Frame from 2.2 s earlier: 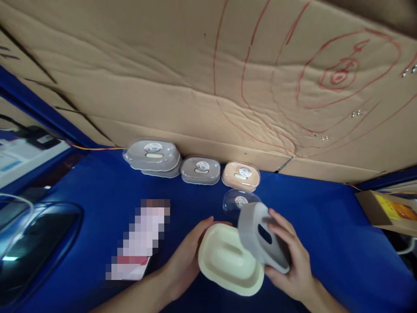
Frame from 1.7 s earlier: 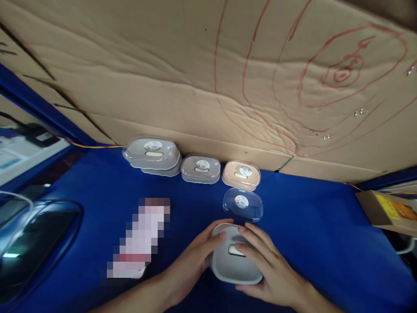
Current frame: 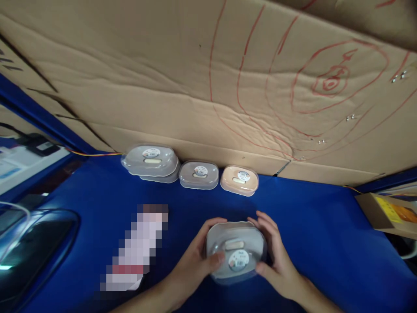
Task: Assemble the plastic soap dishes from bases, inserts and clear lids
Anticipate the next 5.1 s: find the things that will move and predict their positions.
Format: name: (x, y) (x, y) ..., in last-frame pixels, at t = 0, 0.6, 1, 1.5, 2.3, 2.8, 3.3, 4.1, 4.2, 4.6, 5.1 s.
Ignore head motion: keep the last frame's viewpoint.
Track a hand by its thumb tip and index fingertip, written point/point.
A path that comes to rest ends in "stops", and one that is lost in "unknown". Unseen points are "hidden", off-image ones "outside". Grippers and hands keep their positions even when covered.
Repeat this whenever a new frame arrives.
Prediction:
cream soap dish base: (234, 245) (268, 207) (280, 195) stops
gray slotted soap dish insert: (235, 252) (275, 213) (281, 195) (274, 195) (278, 193) stops
clear lid with sticker: (237, 254) (275, 211) (281, 191) (276, 191) (279, 190) stops
cream soap dish base: (198, 176) (198, 176) (198, 176) (211, 198) (240, 245) (241, 248) (242, 264) (205, 220) (200, 220) (205, 251) outside
gray slotted soap dish insert: (199, 176) (199, 176) (199, 176) (199, 176) (239, 247) (241, 250) (243, 267) (262, 234) (254, 238) (249, 247) (242, 247)
clear lid with sticker: (199, 173) (199, 173) (199, 173) (199, 173) (240, 239) (260, 220) (248, 209) stops
left hand: (226, 251)/(226, 224) (224, 235)/(224, 220) (218, 235)/(225, 228) (209, 209)/(215, 186) (235, 266)/(233, 224) (238, 279)/(221, 216) (240, 302)/(233, 237) (192, 219)/(189, 201) (185, 209)/(182, 197) (184, 236)/(194, 222) outside
right hand: (255, 271)/(257, 222) (288, 206)/(289, 195) (292, 198)/(302, 189) (274, 211)/(276, 197) (243, 271)/(240, 234) (266, 242)/(261, 214) (259, 235)/(255, 209) (271, 261)/(262, 227) (262, 263)/(256, 232) (252, 271)/(241, 239) (258, 272)/(242, 250)

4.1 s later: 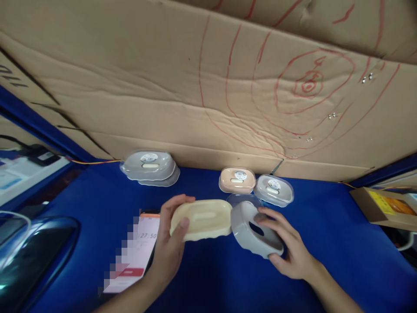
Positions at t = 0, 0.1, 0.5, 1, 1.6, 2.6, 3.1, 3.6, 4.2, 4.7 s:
cream soap dish base: (202, 219) (198, 220) (201, 248) (249, 310) (251, 307) (221, 299) (232, 302) (235, 252) (230, 257) (236, 266)
gray slotted soap dish insert: (257, 230) (251, 235) (246, 245) (240, 245) (241, 245) (223, 242) (227, 274) (235, 253) (231, 263) (236, 271)
clear lid with sticker: (244, 201) (244, 201) (244, 201) (244, 201) (245, 209) (227, 208) (227, 208) (227, 208) (227, 208) (248, 215)
left hand: (189, 218)/(186, 202) (182, 209)/(179, 198) (180, 232)/(190, 220) outside/(248, 312) outside/(254, 288) outside/(217, 296) outside/(193, 243) (240, 296)/(223, 220) (214, 241)/(224, 239) (218, 236)/(231, 245)
right hand: (266, 255)/(257, 223) (260, 259)/(252, 229) (251, 268)/(238, 237) (256, 269)/(239, 247) (254, 228)/(253, 209) (242, 261)/(235, 251) (259, 290)/(244, 279) (251, 270)/(241, 257) (250, 239)/(241, 216) (255, 226)/(255, 210)

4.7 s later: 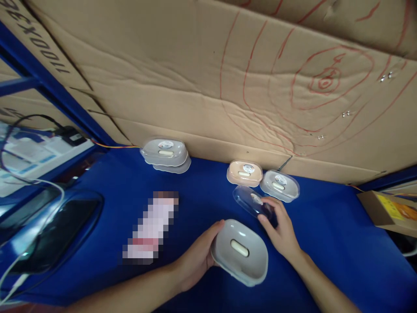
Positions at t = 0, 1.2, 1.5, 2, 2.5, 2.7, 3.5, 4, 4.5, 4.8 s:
cream soap dish base: (239, 249) (210, 171) stops
gray slotted soap dish insert: (239, 252) (211, 171) stops
clear lid with sticker: (253, 204) (211, 168) stops
cream soap dish base: (244, 174) (244, 174) (244, 174) (238, 204) (230, 247) (231, 257) (231, 228) (232, 280) (237, 241) (237, 244)
peach slotted soap dish insert: (244, 174) (244, 174) (244, 174) (239, 231) (231, 251) (233, 262) (235, 231) (241, 215) (244, 199) (244, 199)
clear lid with sticker: (246, 171) (246, 171) (246, 171) (243, 228) (249, 208) (242, 198) (244, 177) stops
left hand: (225, 220)/(236, 230) (206, 165)/(199, 152) (239, 186)/(240, 165) (227, 247)/(242, 224) (222, 285)/(232, 224) (216, 305)/(235, 234) (231, 255)/(225, 201) outside/(244, 256) (233, 271)/(234, 222) (232, 272)/(235, 225)
right hand: (260, 215)/(260, 201) (244, 245)/(237, 221) (246, 244)/(238, 222) (245, 248)/(245, 216) (248, 223)/(249, 203) (241, 210)/(241, 192) (243, 251)/(234, 226) (248, 232)/(241, 209) (250, 240)/(243, 214) (246, 272)/(237, 230)

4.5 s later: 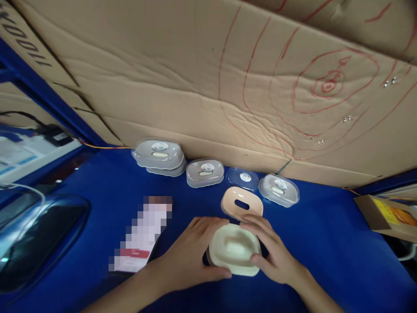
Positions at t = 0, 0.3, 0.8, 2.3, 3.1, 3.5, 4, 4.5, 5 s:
cream soap dish base: (235, 250) (235, 253) (232, 250) (220, 213) (216, 209) (216, 217) (222, 221) stops
peach slotted soap dish insert: (242, 204) (242, 204) (241, 204) (219, 215) (215, 212) (216, 219) (222, 224) stops
clear lid with sticker: (242, 178) (242, 178) (242, 178) (242, 178) (248, 186) (246, 196) (228, 215) (228, 219) (227, 219)
left hand: (230, 284)/(231, 229) (228, 285)/(232, 233) (224, 278)/(230, 223) (211, 213)/(216, 199) (203, 210)/(204, 193) (203, 207)/(208, 201) (209, 206)/(222, 208) (211, 213)/(219, 206) (213, 214)/(220, 209)
right hand: (248, 249)/(241, 221) (244, 285)/(234, 239) (250, 223)/(251, 204) (246, 213)/(250, 192) (248, 213)/(247, 197) (247, 217)/(247, 198) (237, 241)/(235, 216) (234, 242)/(230, 225) (234, 244)/(229, 223)

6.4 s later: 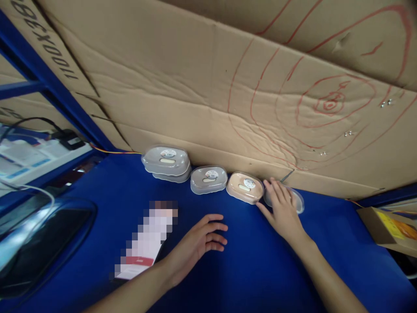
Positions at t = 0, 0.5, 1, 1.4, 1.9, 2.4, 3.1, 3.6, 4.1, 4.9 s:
cream soap dish base: hidden hidden hidden (234, 248) (231, 251) (234, 253) (235, 253) (231, 249) (232, 252) (248, 254)
gray slotted soap dish insert: (287, 200) (273, 218) (252, 241) (233, 250) (230, 252) (233, 255) (234, 255) (258, 230) (277, 225) (275, 216)
clear lid with sticker: (287, 197) (275, 215) (257, 234) (250, 232) (275, 209) (275, 199) stops
left hand: (218, 223)/(224, 218) (223, 227)/(231, 225) (224, 225)/(240, 228) (219, 221)/(244, 237) (217, 220)/(235, 232) (215, 220)/(235, 231) (215, 222)/(234, 232) (216, 220)/(235, 228) (218, 223)/(236, 235) (229, 234)/(235, 231)
right hand: (259, 202)/(264, 182) (272, 229)/(275, 207) (259, 260)/(252, 223) (258, 266)/(249, 226) (276, 221)/(277, 204) (248, 292)/(246, 232) (232, 303)/(235, 236) (260, 262)/(262, 219) (280, 243)/(278, 217) (259, 283)/(246, 249)

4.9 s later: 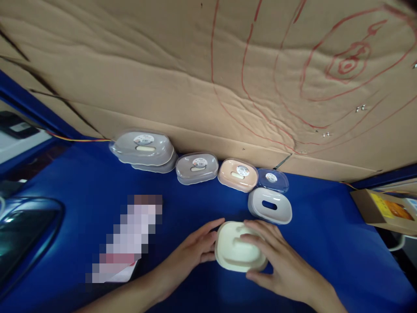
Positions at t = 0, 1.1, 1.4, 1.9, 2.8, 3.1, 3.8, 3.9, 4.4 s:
cream soap dish base: (240, 246) (257, 242) (257, 242) (257, 242) (232, 237) (232, 237) (254, 217) (257, 214) (268, 204)
gray slotted soap dish insert: (270, 206) (270, 212) (267, 236) (258, 238) (233, 239) (233, 240) (234, 249) (234, 248) (269, 204)
clear lid with sticker: (272, 180) (272, 180) (272, 180) (272, 180) (273, 202) (265, 215) (233, 245) (234, 245) (270, 202)
left hand: (219, 229)/(226, 223) (215, 228)/(220, 236) (215, 227)/(219, 234) (214, 225)/(219, 234) (216, 260)/(226, 241) (213, 256)/(226, 222) (222, 269)/(228, 220) (220, 267)/(227, 220) (205, 222)/(211, 195)
right hand: (252, 271)/(239, 240) (273, 233)/(264, 220) (268, 259)/(257, 254) (252, 258)/(242, 242) (270, 212)/(276, 193) (260, 231)/(265, 204) (239, 269)/(233, 237) (241, 267)/(234, 237) (272, 217)/(273, 196)

